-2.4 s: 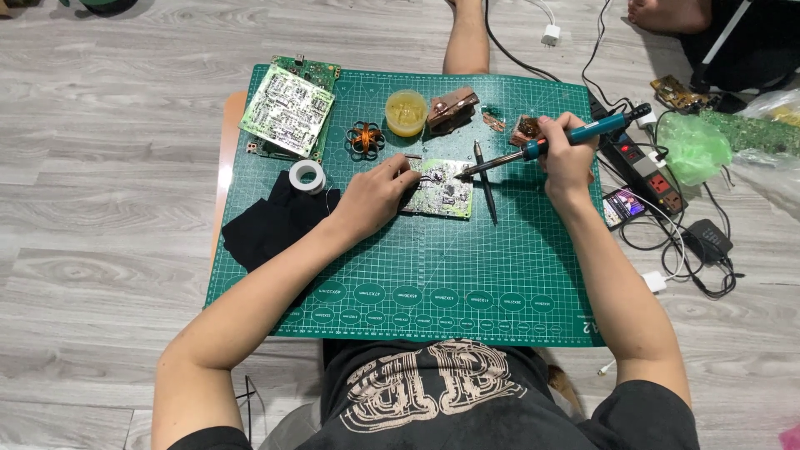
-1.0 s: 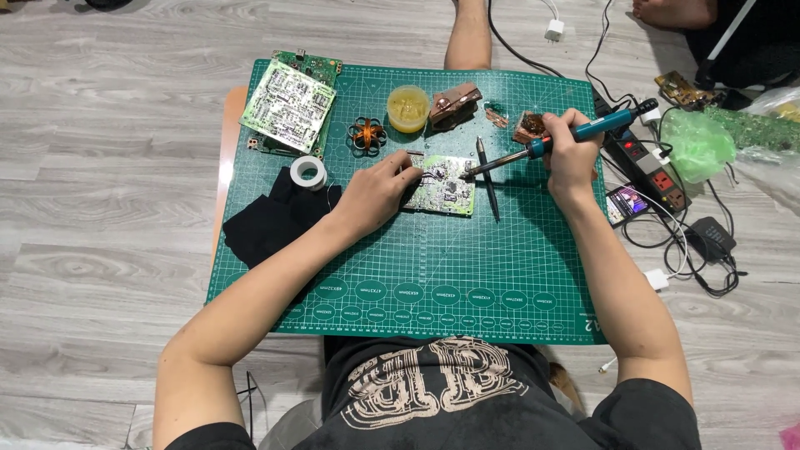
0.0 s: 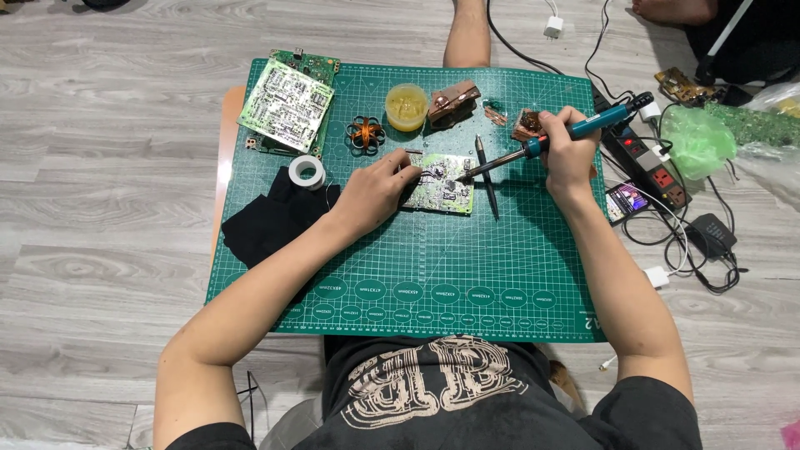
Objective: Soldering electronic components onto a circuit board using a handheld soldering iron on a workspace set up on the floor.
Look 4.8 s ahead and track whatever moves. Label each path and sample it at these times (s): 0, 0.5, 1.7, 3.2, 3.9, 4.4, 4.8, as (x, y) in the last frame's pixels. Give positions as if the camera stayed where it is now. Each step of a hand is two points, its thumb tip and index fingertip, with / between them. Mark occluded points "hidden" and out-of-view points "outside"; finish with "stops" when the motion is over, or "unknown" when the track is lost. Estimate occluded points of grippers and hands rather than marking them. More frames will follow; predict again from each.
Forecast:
left hand: (408, 172)/(413, 177) (407, 172)/(414, 176) (410, 171)/(413, 177) (407, 172)/(416, 173) (420, 182)/(430, 179) (418, 174)/(429, 174) (416, 174)/(427, 173)

